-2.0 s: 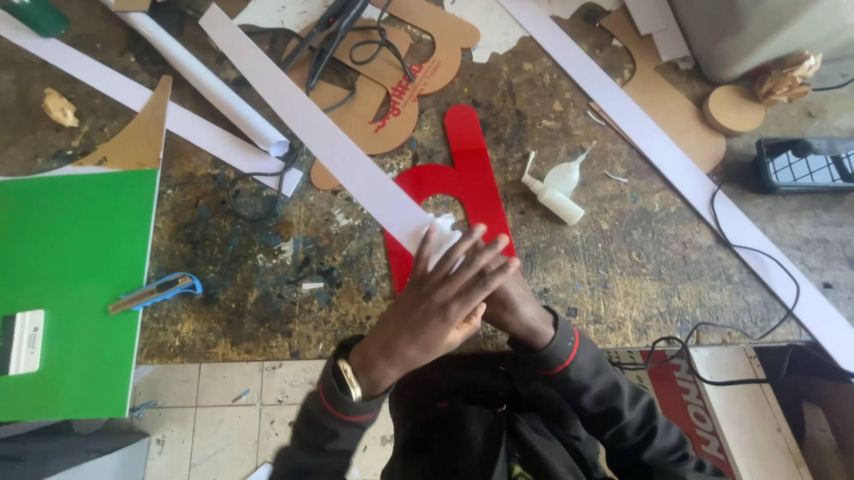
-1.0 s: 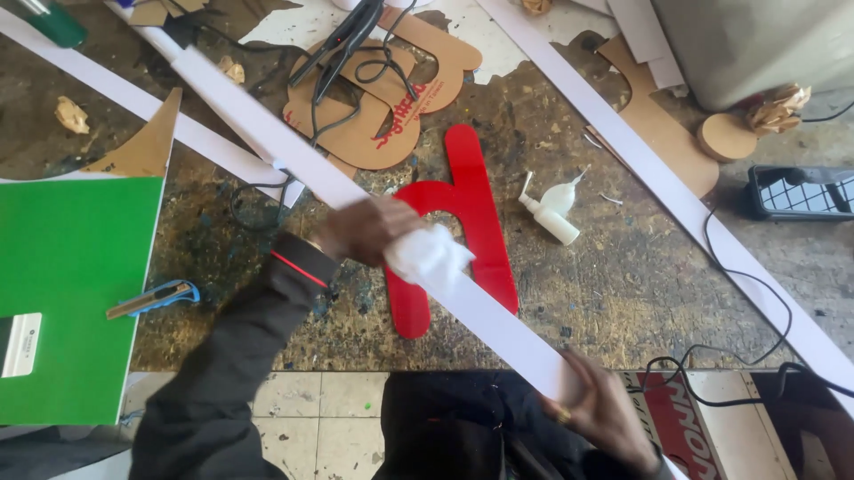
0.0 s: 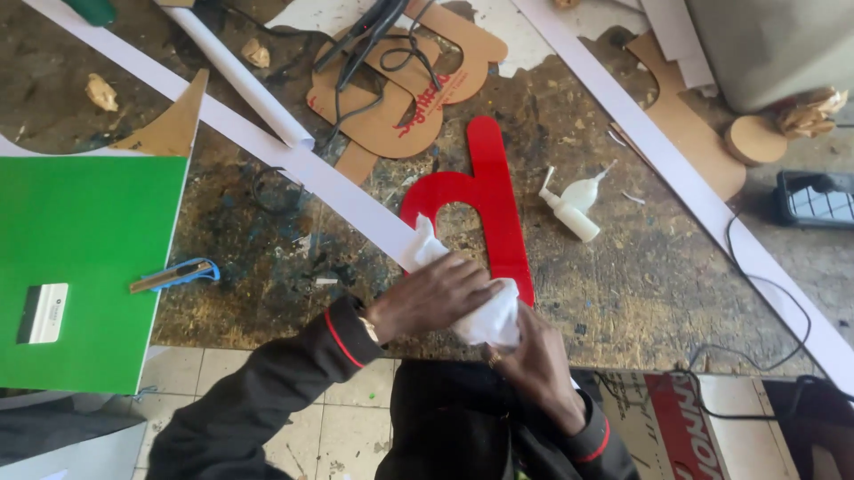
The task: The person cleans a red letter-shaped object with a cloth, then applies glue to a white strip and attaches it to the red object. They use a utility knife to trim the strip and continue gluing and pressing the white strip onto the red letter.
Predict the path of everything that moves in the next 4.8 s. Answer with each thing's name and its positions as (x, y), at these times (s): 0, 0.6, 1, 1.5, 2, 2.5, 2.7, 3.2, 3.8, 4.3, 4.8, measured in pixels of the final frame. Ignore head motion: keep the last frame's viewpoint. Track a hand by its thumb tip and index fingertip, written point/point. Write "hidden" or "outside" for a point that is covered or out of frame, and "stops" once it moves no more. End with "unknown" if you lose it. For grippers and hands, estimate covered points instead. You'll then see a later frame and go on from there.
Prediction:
long white plastic strip: (414, 253) (536, 190) (460, 164) (463, 222) (450, 278) (470, 225) (454, 210) (430, 278) (434, 231) (374, 185) (451, 122)
white cloth: (474, 300) (286, 191) (540, 260) (512, 240) (312, 125) (425, 247) (456, 252) (265, 113) (464, 220) (437, 223) (531, 326)
left hand: (476, 302)/(504, 281) (298, 162)/(287, 158) (507, 286)/(523, 261) (478, 241)/(491, 233) (312, 119)/(313, 123) (380, 216)/(431, 186) (455, 258)/(467, 246) (291, 127)/(287, 113) (399, 222)/(425, 219) (451, 220)/(439, 211) (554, 308)/(565, 298)
right hand: (479, 341)/(502, 316) (555, 365)/(574, 344) (491, 294)/(525, 242) (479, 305)/(496, 241) (568, 393)/(560, 345) (489, 312)/(515, 254) (487, 300)/(497, 231) (518, 388)/(521, 327) (454, 308)/(492, 214) (488, 309)/(499, 322) (464, 142)/(470, 172)

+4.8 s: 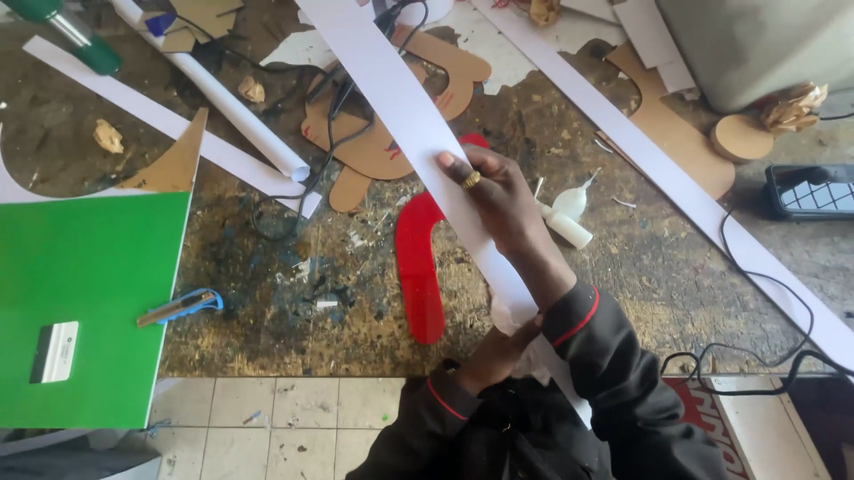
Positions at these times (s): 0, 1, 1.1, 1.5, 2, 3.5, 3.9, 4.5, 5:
long white plastic strip: (427, 140) (321, 192) (320, 204) (335, 184) (337, 185) (283, 216) (282, 216) (286, 218) (279, 211)
white cloth: (523, 333) (564, 420) (545, 394) (544, 342) (531, 355) (416, 288) (429, 283) (471, 349) (447, 202)
left hand: (544, 314)/(556, 304) (566, 391)/(568, 386) (577, 385)/(573, 404) (573, 365)/(572, 364) (555, 373)/(521, 402) (423, 346)/(434, 331) (426, 339)/(430, 333) (409, 340)/(425, 334) (411, 333)/(433, 316)
right hand: (435, 159)/(445, 187) (398, 249)/(400, 217) (436, 282)/(434, 239) (581, 321)/(579, 294) (533, 380)/(560, 301) (450, 309)/(425, 312) (451, 328)/(441, 300) (501, 365)/(471, 364) (502, 237)/(475, 225)

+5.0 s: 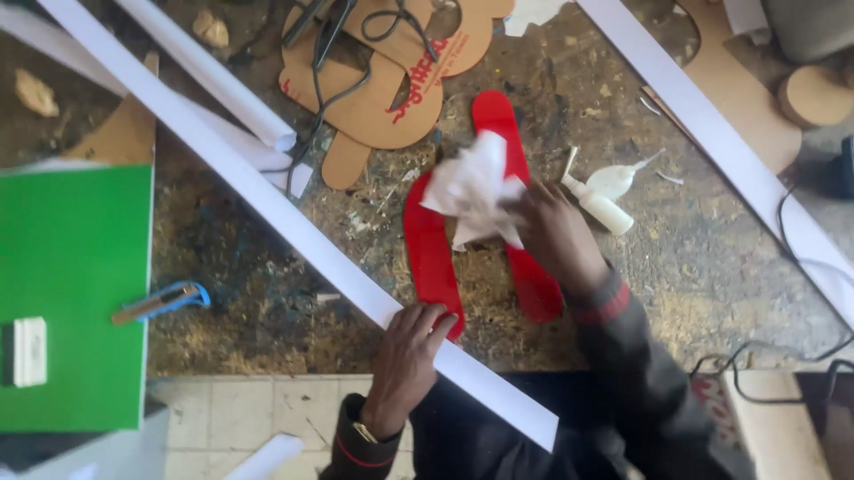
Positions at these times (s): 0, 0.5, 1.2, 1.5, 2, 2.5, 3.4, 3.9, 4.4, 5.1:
long white plastic strip: (267, 200) (252, 187) (273, 199) (288, 204) (284, 208) (273, 213) (241, 224) (245, 222) (234, 226) (235, 218)
white cloth: (474, 191) (713, 263) (769, 209) stops
red acrylic letter h: (500, 193) (500, 193) (500, 193) (500, 193) (500, 193) (500, 193) (496, 188) (496, 187) (506, 172) (519, 169)
cylindrical glue bottle with long nozzle: (604, 209) (604, 209) (658, 224) (735, 189) (746, 197) stops
left hand: (430, 335)/(454, 316) (441, 324)/(453, 311) (436, 328)/(455, 305) (458, 323)/(460, 304) (457, 333)/(477, 319) (456, 347)/(465, 318) (444, 360)/(467, 344) (450, 362)/(469, 343) (451, 347)/(449, 317) (466, 357)/(462, 321)
right hand: (530, 222)/(500, 207) (778, 295)/(781, 271) (651, 256)/(671, 209) (700, 199)/(724, 182) (672, 255)/(701, 240) (564, 376)/(521, 344) (540, 331)/(530, 275) (534, 333)/(529, 272) (521, 326)/(520, 262) (488, 322)/(507, 265)

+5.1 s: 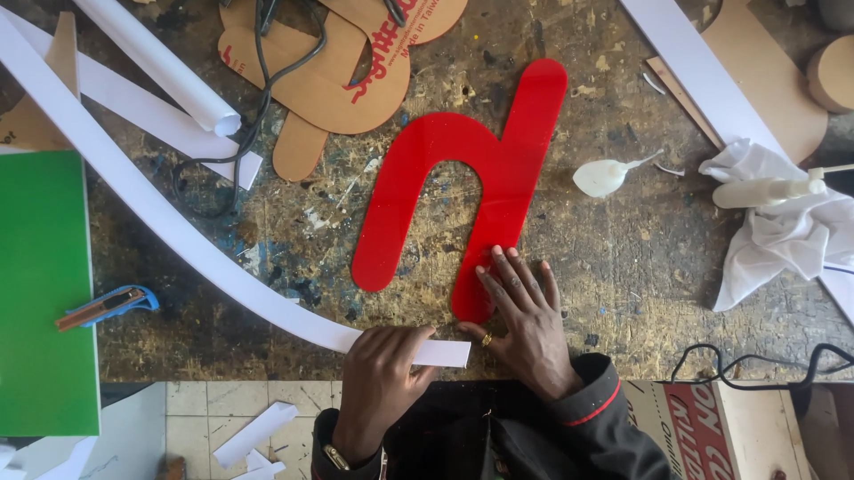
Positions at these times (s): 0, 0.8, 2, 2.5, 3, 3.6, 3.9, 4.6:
red acrylic letter h: (496, 156) (505, 182) (488, 200) (487, 200) (488, 207) stops
left hand: (434, 363)/(429, 327) (427, 352)/(423, 323) (438, 355)/(432, 322) (442, 356)/(434, 323) (443, 357)/(436, 322) (446, 352)/(438, 311) (443, 348)/(438, 311) (437, 345)/(438, 308)
right hand: (458, 327)/(479, 267) (517, 336)/(523, 284) (528, 312)/(551, 263) (539, 306)/(544, 269) (548, 305)/(546, 270) (546, 305)/(548, 275) (583, 285)/(582, 273) (618, 282)/(615, 275)

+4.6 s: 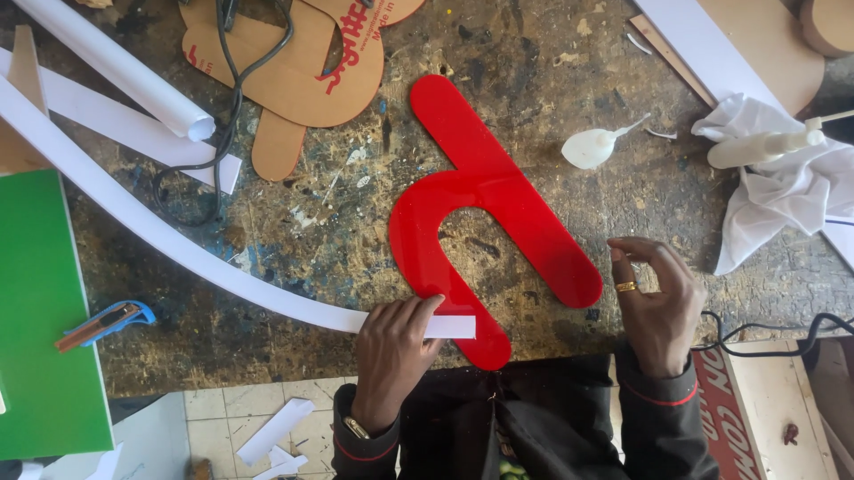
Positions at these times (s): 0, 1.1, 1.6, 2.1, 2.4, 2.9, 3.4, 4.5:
red acrylic letter h: (482, 187) (482, 187) (482, 187) (479, 186) (481, 185) (482, 186) (483, 187) (450, 274)
left hand: (440, 330)/(437, 294) (442, 331)/(437, 294) (442, 329)/(436, 295) (443, 328)/(438, 295) (444, 332)/(437, 294) (446, 327)/(437, 293) (442, 329)/(436, 296) (434, 339)/(431, 311)
right hand: (618, 251)/(614, 243) (599, 252)/(597, 246) (584, 269)/(586, 252) (567, 279)/(563, 256) (562, 281)/(560, 250) (556, 307)/(554, 252) (545, 288)/(561, 248) (480, 342)/(464, 336)

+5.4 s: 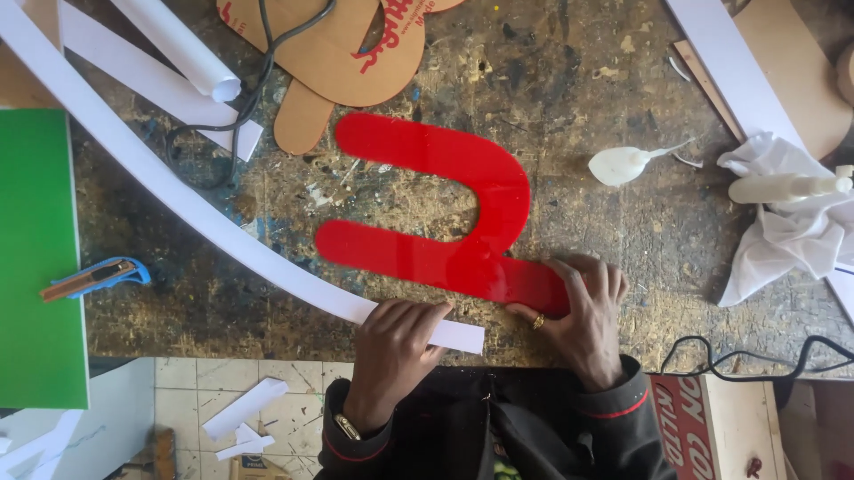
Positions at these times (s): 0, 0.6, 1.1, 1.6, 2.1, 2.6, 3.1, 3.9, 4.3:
long white plastic strip: (171, 191) (176, 194) (188, 198) (175, 194) (171, 191) (169, 189) (175, 185) (155, 144) (196, 116)
red acrylic letter h: (487, 253) (484, 240) (469, 239) (454, 239) (457, 244) (455, 242) (456, 241) (462, 292) (470, 300)
left hand: (441, 332)/(447, 301) (447, 326)/(451, 300) (452, 323)/(454, 291) (453, 317)/(452, 289) (452, 314)/(450, 282) (453, 332)/(449, 280) (451, 327)/(449, 279) (476, 233)/(476, 231) (500, 139)/(508, 135)
right hand: (508, 312)/(546, 258) (488, 312)/(539, 274) (499, 309)/(495, 287) (516, 276)/(526, 229) (513, 294)/(532, 244) (507, 279)/(529, 217) (506, 273)/(531, 218) (529, 285)/(557, 248) (504, 280)/(529, 220)

